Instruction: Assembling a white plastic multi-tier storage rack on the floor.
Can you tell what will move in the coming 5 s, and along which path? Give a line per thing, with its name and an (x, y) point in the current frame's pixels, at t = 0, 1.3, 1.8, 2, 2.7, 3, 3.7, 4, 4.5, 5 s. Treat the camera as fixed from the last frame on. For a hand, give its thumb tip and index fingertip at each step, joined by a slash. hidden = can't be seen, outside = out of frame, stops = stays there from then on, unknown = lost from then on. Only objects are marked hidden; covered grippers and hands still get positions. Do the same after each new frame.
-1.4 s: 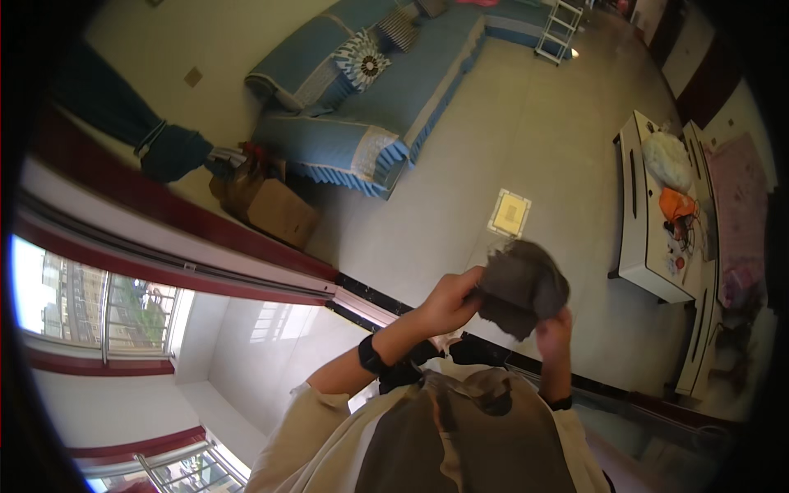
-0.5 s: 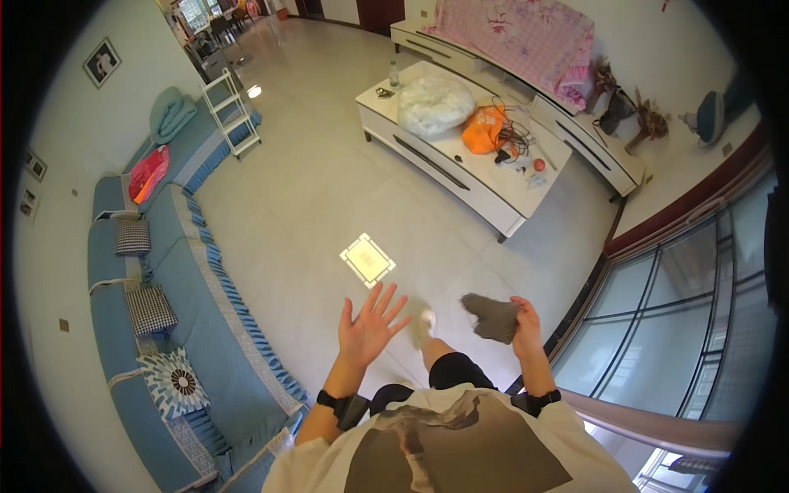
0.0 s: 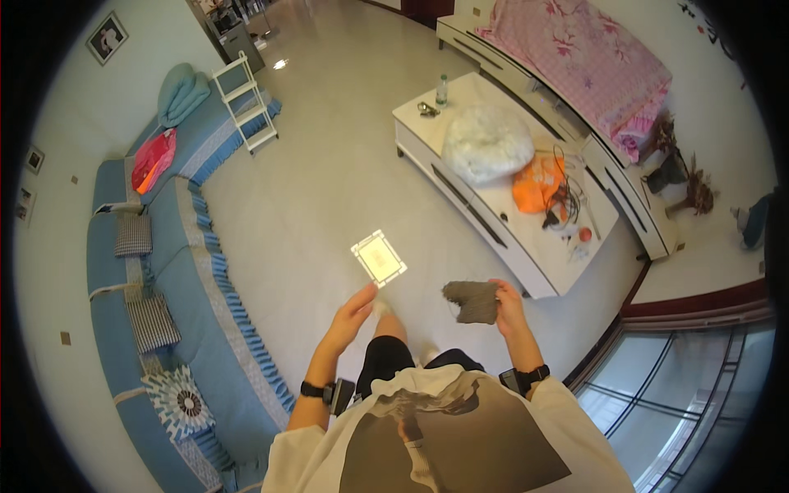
grey cleaning cloth: (472, 301) (465, 40) hidden hidden hidden hidden hidden hidden hidden hidden
white perforated shelf tray: (233, 74) (233, 74) (233, 74) (233, 74) (233, 74) (233, 74) (226, 89) (236, 89) (243, 86) (244, 84)
white plastic handle: hidden hidden (212, 73) (212, 73) (212, 73) (212, 73) (207, 85) (216, 88) (228, 91) (232, 89)
left hand: (371, 303)/(373, 283) (277, 191)/(281, 197) (289, 41)/(289, 31) (262, 74)/(253, 76) (235, 112)/(232, 120) (228, 102)/(222, 110) (245, 64)/(232, 73) (257, 67)/(240, 73) (256, 64)/(237, 72) (252, 61)/(237, 69)
right hand: (497, 287)/(493, 275) (393, 51)/(370, 56) (281, 32)/(269, 45) (281, 20)/(272, 30) (260, 55)/(264, 58) (253, 62)/(256, 65) (235, 74)/(238, 74) (235, 75)/(238, 71) (235, 67)/(237, 64) (237, 65)/(242, 58)

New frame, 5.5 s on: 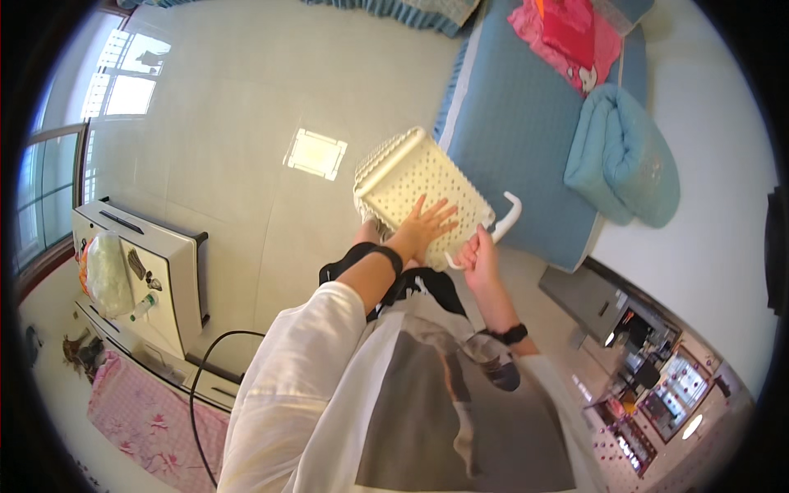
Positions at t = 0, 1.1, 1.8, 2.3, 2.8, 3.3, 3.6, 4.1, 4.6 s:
white plastic multi-tier rack: (417, 197) (376, 151) (299, 30) (332, 50) (322, 50) (324, 29) (327, 27) (320, 28) (316, 30)
white perforated shelf tray: (423, 200) (391, 145) (315, 22) (390, 62) (378, 55) (374, 42) (375, 41) (372, 42) (368, 42)
white plastic handle: (496, 228) (329, 158) (275, 45) (384, 84) (379, 88) (408, 62) (402, 71) (382, 65) (382, 65)
white plastic handle: (388, 160) (331, 164) (273, 60) (314, 58) (344, 58) (366, 59) (369, 59) (365, 63) (363, 72)
white plastic rod: hidden hidden hidden (332, 70) (320, 60) (329, 49) (331, 47) (328, 49) (323, 49)
left hand: (422, 261)/(456, 220) (337, 170)/(342, 174) (287, 69)/(280, 71) (327, 99)/(328, 94) (347, 69)/(355, 56) (354, 68)/(369, 49) (359, 64)/(369, 47) (356, 67)/(364, 57) (346, 70)/(360, 57)
right hand: (479, 221)/(479, 246) (324, 166)/(328, 167) (274, 61)/(276, 56) (375, 89)/(377, 87) (368, 88)/(371, 81) (396, 68)/(401, 69) (401, 75)/(407, 72) (363, 66)/(367, 72) (357, 78)/(360, 76)

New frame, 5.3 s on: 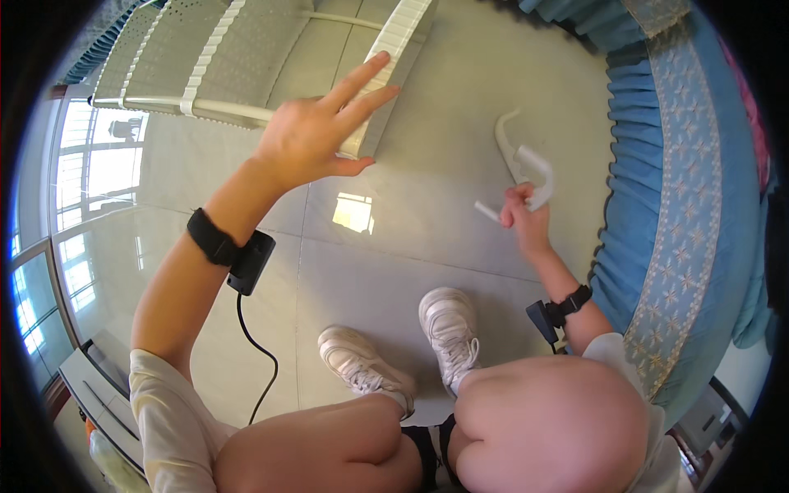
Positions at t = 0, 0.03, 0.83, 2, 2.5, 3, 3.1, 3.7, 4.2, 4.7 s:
white plastic multi-tier rack: (240, 62) (241, 62) (252, 89) (262, 144) (270, 139) (282, 137) (282, 139) (277, 140) (264, 142) (239, 143)
white perforated shelf tray: (392, 68) (394, 68) (430, 105) (442, 188) (457, 195) (476, 195) (476, 196) (469, 195) (484, 204) (484, 191)
white plastic handle: (538, 187) (543, 181) (557, 170) (557, 170) (557, 170) (557, 170) (557, 170) (557, 170) hidden hidden
white plastic rod: hidden hidden outside (390, 54) (405, 46) (428, 38) (430, 38) (424, 33) (411, 46) (445, 31)
white plastic rod: (345, 20) (346, 21) (358, 46) (371, 104) (377, 98) (389, 104) (388, 104) (384, 113) (360, 138) (361, 97)
white plastic rod: (247, 112) (247, 113) (265, 154) (294, 259) (333, 256) (352, 244) (352, 242) (358, 218) (416, 109) (295, 240)
white plastic rod: hidden hidden hidden (325, 235) (325, 227) (336, 227) (334, 228) (320, 238) (309, 248) (315, 244)
left hand: (357, 157)/(391, 85) (356, 158)/(389, 83) (358, 208)/(353, 183) (366, 299)/(365, 288) (379, 261)/(387, 241) (391, 266)/(387, 255) (392, 269)/(387, 259) (396, 278)/(389, 269) (402, 301)/(396, 291) (418, 308)/(395, 295)
right hand: (503, 185)/(506, 197) (514, 180)/(514, 191) (362, 206)/(379, 172) (409, 315)/(408, 274) (421, 293)/(415, 261) (420, 258)/(410, 256) (420, 248)/(410, 251) (409, 294)/(393, 275) (417, 311)/(404, 298) (427, 302)/(425, 260)

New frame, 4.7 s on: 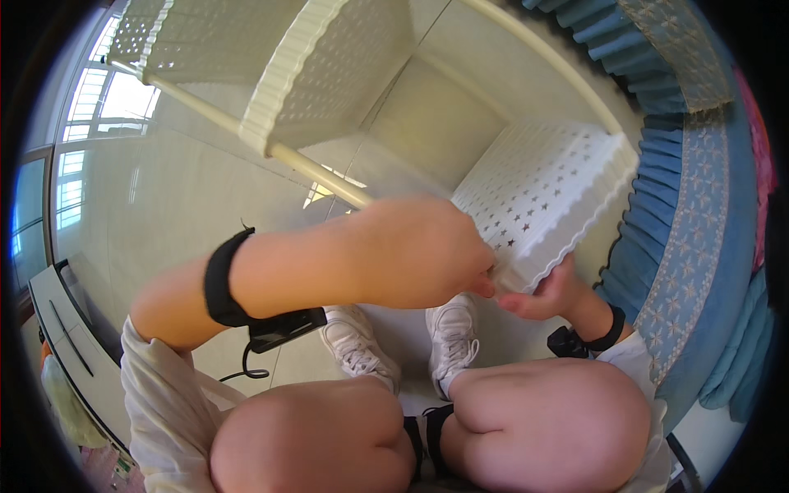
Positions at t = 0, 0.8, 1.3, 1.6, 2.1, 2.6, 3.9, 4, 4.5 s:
white plastic multi-tier rack: (327, 80) (325, 102) (331, 86) (337, 86) (353, 99) (365, 112) (368, 68) (367, 67) (350, 90)
white perforated shelf tray: (545, 200) (530, 210) (545, 185) (534, 200) (512, 209) (519, 215) (553, 223) (555, 225) (547, 208)
white plastic rod: (555, 59) (501, 62) (542, 46) (514, 40) (517, 68) (528, 83) (573, 70) (573, 68) (533, 63)
white plastic rod: (462, 84) (445, 112) (457, 93) (465, 96) (474, 100) (479, 115) (501, 102) (498, 100) (469, 104)
white plastic rod: (351, 195) (340, 235) (411, 212) (510, 75) (352, 199) (357, 226) (359, 164) (361, 163) (362, 212)
white plastic rod: (365, 206) (400, 198) (418, 180) (353, 218) (375, 193) (391, 213) (425, 165) (421, 161) (417, 186)
left hand: (469, 288)/(447, 271) (450, 310)/(436, 295) (443, 295)/(458, 283) (425, 248)/(415, 239) (433, 283)/(422, 265) (426, 328)/(416, 314) (461, 280)/(444, 255) (466, 279)/(449, 255) (475, 296)/(459, 278)
right hand: (461, 289)/(468, 249) (483, 301)/(506, 290) (545, 274)/(553, 237) (653, 169)/(597, 166) (600, 137)/(591, 126) (456, 308)/(469, 288) (676, 160)/(646, 134) (684, 180)/(660, 148) (488, 293)/(520, 277)

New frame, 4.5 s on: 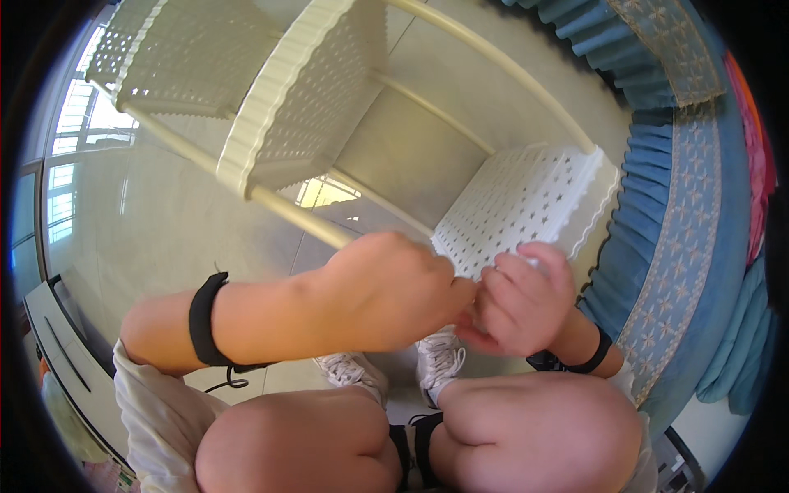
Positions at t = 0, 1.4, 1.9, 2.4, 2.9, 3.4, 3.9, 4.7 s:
white plastic multi-tier rack: (308, 105) (204, 64) (192, 74) (159, 106) (167, 94) (161, 107) (170, 124) (149, 149)
white perforated shelf tray: (528, 212) (516, 236) (458, 179) stops
white plastic rod: (503, 62) outside (368, 13) (329, 88) (310, 100) (444, 135) (438, 152) (430, 177)
white plastic rod: (434, 111) hidden (357, 102) (98, 219) (298, 125) (321, 142) (325, 175) (292, 160)
white plastic rod: (327, 232) (229, 166) (201, 243) (212, 271) (238, 305) (231, 281) (222, 326) (162, 348)
white plastic rod: (382, 201) hidden (302, 205) (278, 235) (287, 242) (274, 227) (275, 252) (243, 260)
left hand: (448, 312)/(429, 296) (369, 257)/(337, 225) (278, 237)/(230, 259) (293, 321)/(280, 293) (209, 81)/(269, 34) (187, 61)/(234, 18) (183, 108)/(237, 59) (116, 163)/(155, 101)
right hand: (462, 309)/(495, 291) (578, 324)/(549, 274) (449, 57)/(465, 82) (354, 41)/(338, 76) (334, 112)/(348, 137) (451, 174)/(450, 155) (395, 154)/(405, 133) (325, 170)/(341, 184)

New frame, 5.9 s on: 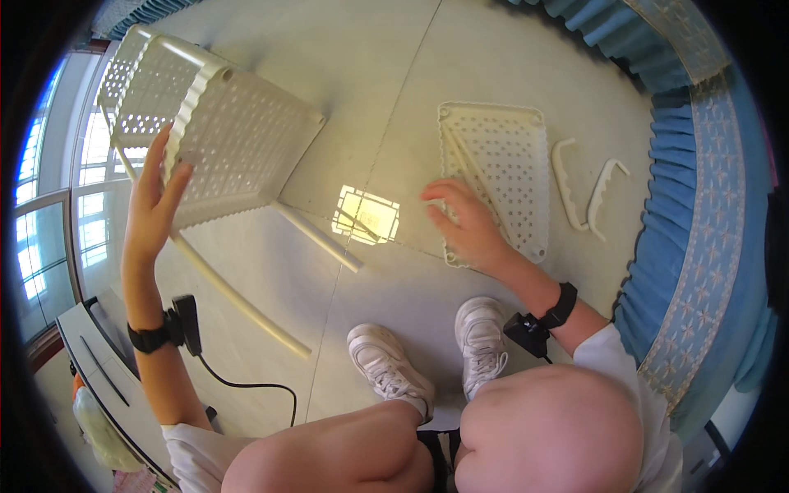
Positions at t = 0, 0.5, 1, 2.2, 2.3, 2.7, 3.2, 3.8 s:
white plastic multi-tier rack: (216, 129) (225, 142) (222, 113) (217, 120) (238, 100) (228, 135) (211, 185) (226, 163)
white plastic rod: (238, 302) (311, 311) (308, 228) (409, 193) (506, 179) (496, 188) stops
white plastic rod: (318, 237) (360, 241) (340, 196) (358, 206) (381, 196) (359, 243) (357, 240) (373, 248)
left hand: (180, 157)/(172, 121) (224, 163)/(201, 131) (240, 94)/(219, 70) (242, 80)/(221, 57) (240, 78)/(219, 50) (195, 155)/(186, 115) (164, 221)/(145, 171) (138, 178)/(139, 131)
right hand: (426, 214)/(425, 194) (297, 286)/(304, 350) (324, 243)/(360, 236) (471, 231)/(486, 226) (512, 201)/(519, 193) (432, 222)/(435, 194) (373, 261)/(381, 266) (392, 260)/(395, 286)

